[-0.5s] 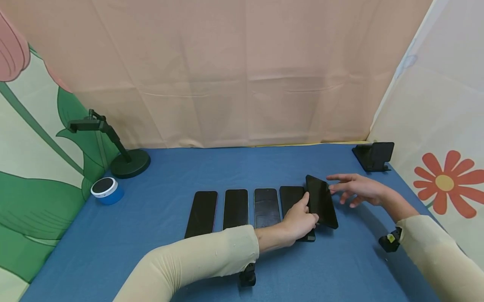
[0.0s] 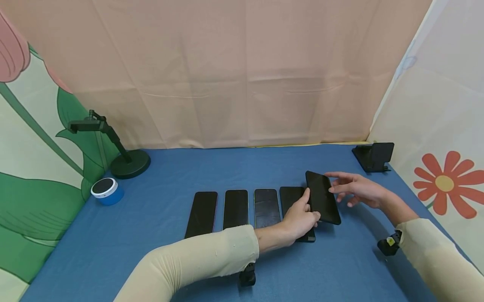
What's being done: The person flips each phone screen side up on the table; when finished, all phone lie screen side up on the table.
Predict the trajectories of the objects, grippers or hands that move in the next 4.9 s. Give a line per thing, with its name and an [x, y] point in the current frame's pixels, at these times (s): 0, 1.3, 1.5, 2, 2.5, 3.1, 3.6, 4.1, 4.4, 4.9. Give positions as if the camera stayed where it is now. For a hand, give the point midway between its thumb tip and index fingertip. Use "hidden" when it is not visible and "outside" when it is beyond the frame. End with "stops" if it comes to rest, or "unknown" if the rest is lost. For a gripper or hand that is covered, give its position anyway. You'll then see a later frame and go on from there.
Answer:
large black smartphone: [323, 198] [327, 206] [327, 208] [327, 209] [327, 211] stops
left hand: [312, 200] [315, 208] [315, 209] [315, 211] [316, 213] [316, 213] [317, 215] [319, 225] stops
right hand: [324, 182] [325, 189] [324, 190] stops

